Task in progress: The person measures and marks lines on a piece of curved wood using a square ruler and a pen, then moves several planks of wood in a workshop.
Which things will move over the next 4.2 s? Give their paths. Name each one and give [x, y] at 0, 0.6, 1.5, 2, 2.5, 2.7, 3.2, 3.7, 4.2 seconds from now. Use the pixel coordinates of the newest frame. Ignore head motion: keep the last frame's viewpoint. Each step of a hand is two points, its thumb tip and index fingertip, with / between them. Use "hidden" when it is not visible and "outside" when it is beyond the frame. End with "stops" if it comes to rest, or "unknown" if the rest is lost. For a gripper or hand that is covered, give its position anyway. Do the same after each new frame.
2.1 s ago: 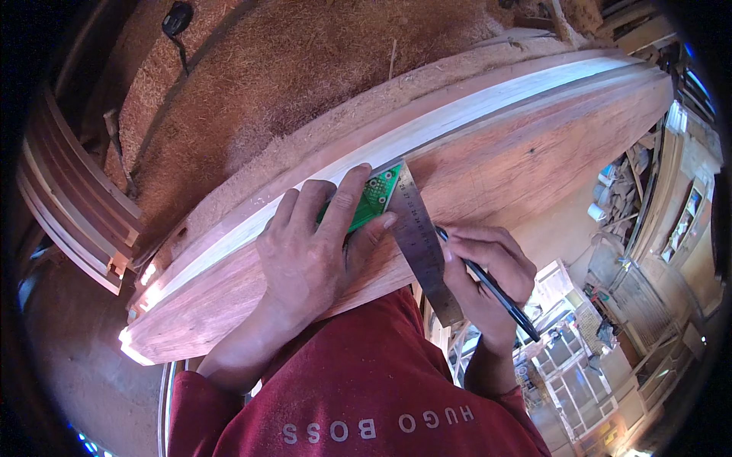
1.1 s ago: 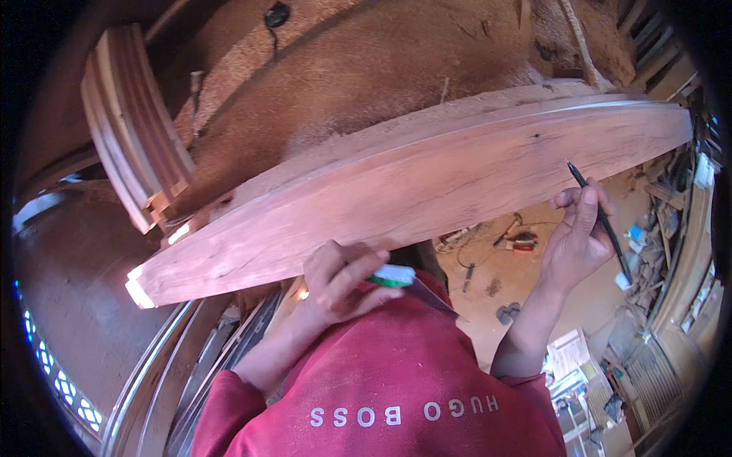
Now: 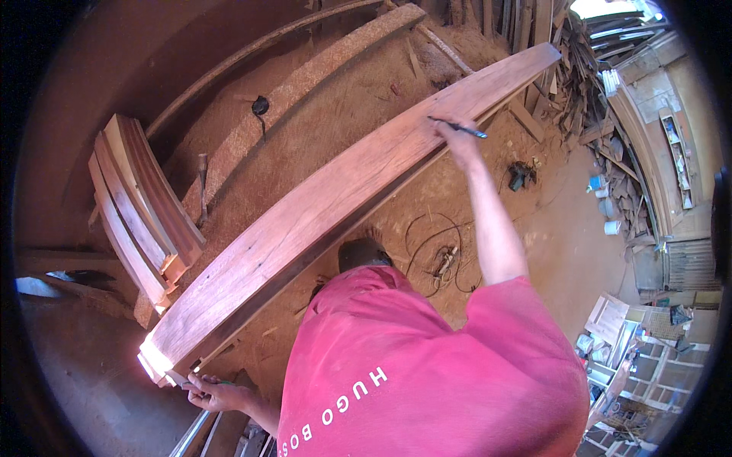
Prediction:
metal try square with green handle: [183, 382] [200, 355] [297, 415] [277, 418] [202, 383] [174, 352] [180, 354] stops
black pen: [459, 127] [466, 101] [278, 232] [323, 193] [214, 333] [165, 299] [171, 295] [164, 302] [159, 297]
left hand: [187, 378]/[193, 382] [193, 354]/[202, 358] [313, 434]/[314, 411] [294, 415]/[292, 411] [206, 358]/[186, 368] [187, 338]/[167, 338] [183, 309]/[165, 314] [172, 304]/[165, 316] [179, 305]/[163, 314]
right hand: [433, 123]/[431, 120] [449, 109]/[449, 106] [277, 254]/[271, 252] [311, 218]/[300, 221] [220, 354]/[212, 346] [174, 322]/[172, 318] [177, 311]/[180, 313] [168, 317]/[174, 319] [166, 318]/[170, 320]

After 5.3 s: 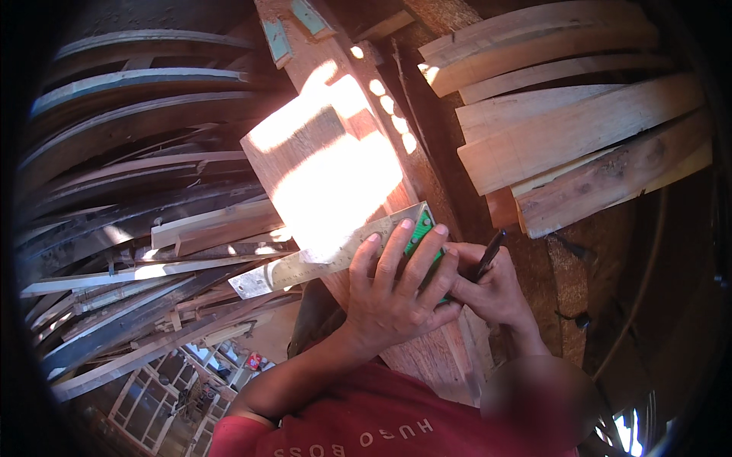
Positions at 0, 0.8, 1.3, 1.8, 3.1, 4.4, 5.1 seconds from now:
metal try square with green handle: [343, 251] [343, 249] [342, 248] [324, 254] [344, 249] [338, 244] [338, 243]
black pen: [488, 256] [488, 256] [540, 202] [403, 199] [473, 239] stops
right hand: [438, 275]/[432, 256] [437, 275]/[434, 262] [493, 192]/[480, 191] [359, 224]/[388, 214] [444, 275]/[431, 243] [433, 264]/[427, 234] [434, 263]/[427, 236]

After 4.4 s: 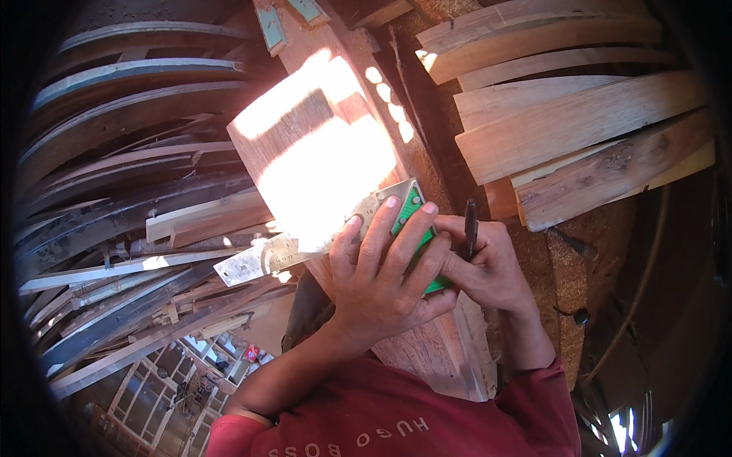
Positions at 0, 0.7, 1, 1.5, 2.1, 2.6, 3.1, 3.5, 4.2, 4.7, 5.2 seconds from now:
metal try square with green handle: [328, 233] [328, 232] [327, 233] [309, 236] [315, 234] [327, 229] [315, 202] [299, 161] [290, 157] [291, 173] [290, 166]
black pen: [470, 228] [470, 228] [508, 205] [379, 166] [439, 139] [533, 112] [448, 187] [432, 148] [432, 141] [435, 163] [431, 157]
left hand: [450, 284]/[438, 239] [461, 288]/[437, 237] [452, 277]/[436, 237] [453, 275]/[436, 237] [459, 277]/[442, 232] [455, 276]/[443, 237] [438, 260]/[428, 208] [422, 244]/[408, 180] [421, 221]/[407, 152] [427, 241]/[410, 168] [416, 239]/[403, 176]
right hand: [427, 254]/[420, 223] [428, 253]/[421, 225] [461, 232]/[451, 200] [352, 202]/[387, 195] [386, 169]/[406, 148] [484, 142]/[488, 139] [422, 222]/[408, 190] [407, 181]/[409, 183] [408, 178]/[405, 176] [410, 188]/[397, 165] [402, 184]/[390, 147]

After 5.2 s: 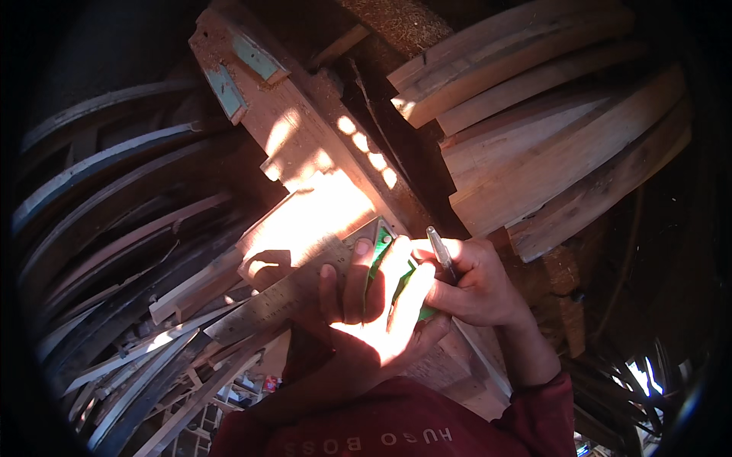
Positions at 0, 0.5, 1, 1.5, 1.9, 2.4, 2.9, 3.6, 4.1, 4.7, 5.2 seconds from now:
metal try square with green handle: [309, 280] [309, 279] [311, 281] [299, 284] [295, 287] [281, 304] [263, 311] [265, 315] [270, 305] [265, 314] [269, 327]
black pen: [441, 254] [440, 254] [440, 255] [444, 252] [448, 253] [364, 270] [200, 294] [316, 234] [267, 261] [247, 257] [499, 118]
left hand: [433, 310]/[416, 267] [434, 311]/[414, 268] [437, 312]/[412, 269] [440, 316]/[419, 269] [445, 309]/[423, 259] [442, 292]/[427, 251] [454, 289]/[449, 246] [448, 278]/[440, 240] [470, 290]/[448, 238] [464, 293]/[438, 244] [453, 291]/[430, 249]
right hand: [421, 284]/[401, 248] [420, 284]/[399, 251] [422, 285]/[401, 247] [424, 282]/[408, 252] [423, 280]/[407, 261] [535, 119]/[488, 108] [173, 327]/[209, 301] [282, 252]/[310, 242] [246, 285]/[253, 266] [226, 287]/[235, 271] [447, 138]/[451, 128]

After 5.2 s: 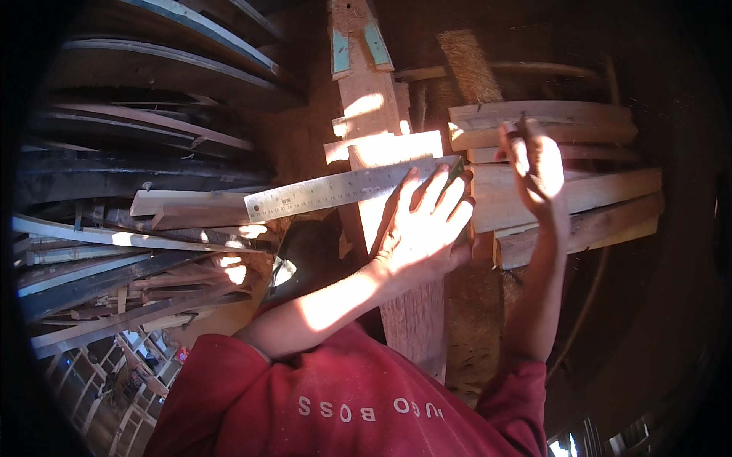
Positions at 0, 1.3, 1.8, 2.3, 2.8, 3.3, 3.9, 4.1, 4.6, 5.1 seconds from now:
metal try square with green handle: [366, 184] [391, 430] [348, 424] outside [447, 455] [515, 385] [502, 388] stops
black pen: [526, 137] hidden hidden hidden hidden hidden [440, 420] [424, 438] [430, 431] [424, 432]
long reddish grooved wooden plank: [412, 320] [412, 320] [412, 320] [412, 320] [412, 320] [412, 320] [416, 372] [417, 407] [419, 380] [405, 374]
left hand: [463, 245]/[461, 204] [343, 352]/[349, 340] [401, 411]/[406, 403] [434, 428]/[446, 426] [427, 426]/[441, 417] [424, 422]/[436, 415] [427, 428]/[440, 421] [421, 431]/[429, 432] [394, 414]/[396, 402] [398, 407]/[396, 395]
right hand: [501, 135]/[499, 137] [384, 452]/[379, 444] [347, 418]/[341, 415] outside [429, 453]/[438, 453] [508, 369]/[511, 372] [432, 423]/[436, 413] [412, 440]/[422, 431] [415, 435]/[423, 423] [407, 441]/[419, 427]

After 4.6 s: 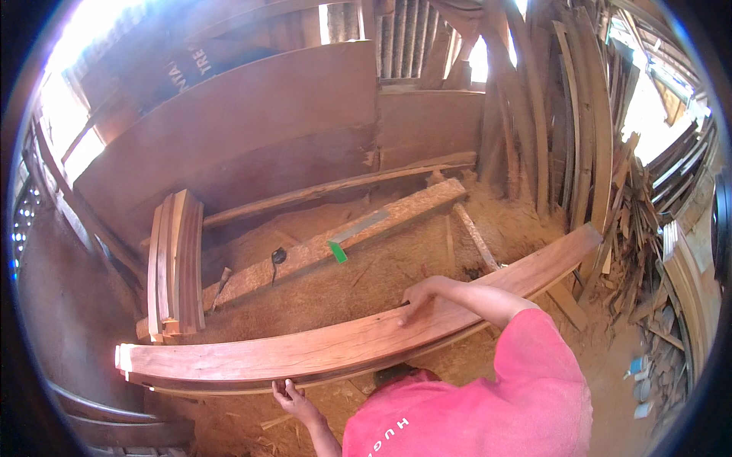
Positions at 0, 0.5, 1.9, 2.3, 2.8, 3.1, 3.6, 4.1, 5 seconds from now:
black pen: [405, 303] [396, 314] [443, 324] [460, 360] [483, 380] [484, 377] [485, 438] outside hidden
long reddish grooved wooden plank: [360, 343] [358, 348] [299, 371] [313, 388] [292, 411] [285, 433] outside hidden hidden
left hand: [284, 383]/[273, 381] [287, 378]/[279, 381] [267, 399]/[276, 373] [264, 408]/[264, 381] [262, 438]/[262, 400] outside/[249, 432] unknown
right hand: [404, 326]/[409, 316] [407, 338]/[407, 320] [453, 345]/[445, 315] [463, 376]/[462, 349] [471, 392]/[471, 371] [470, 391]/[469, 374] [475, 454]/[467, 440] outside unknown

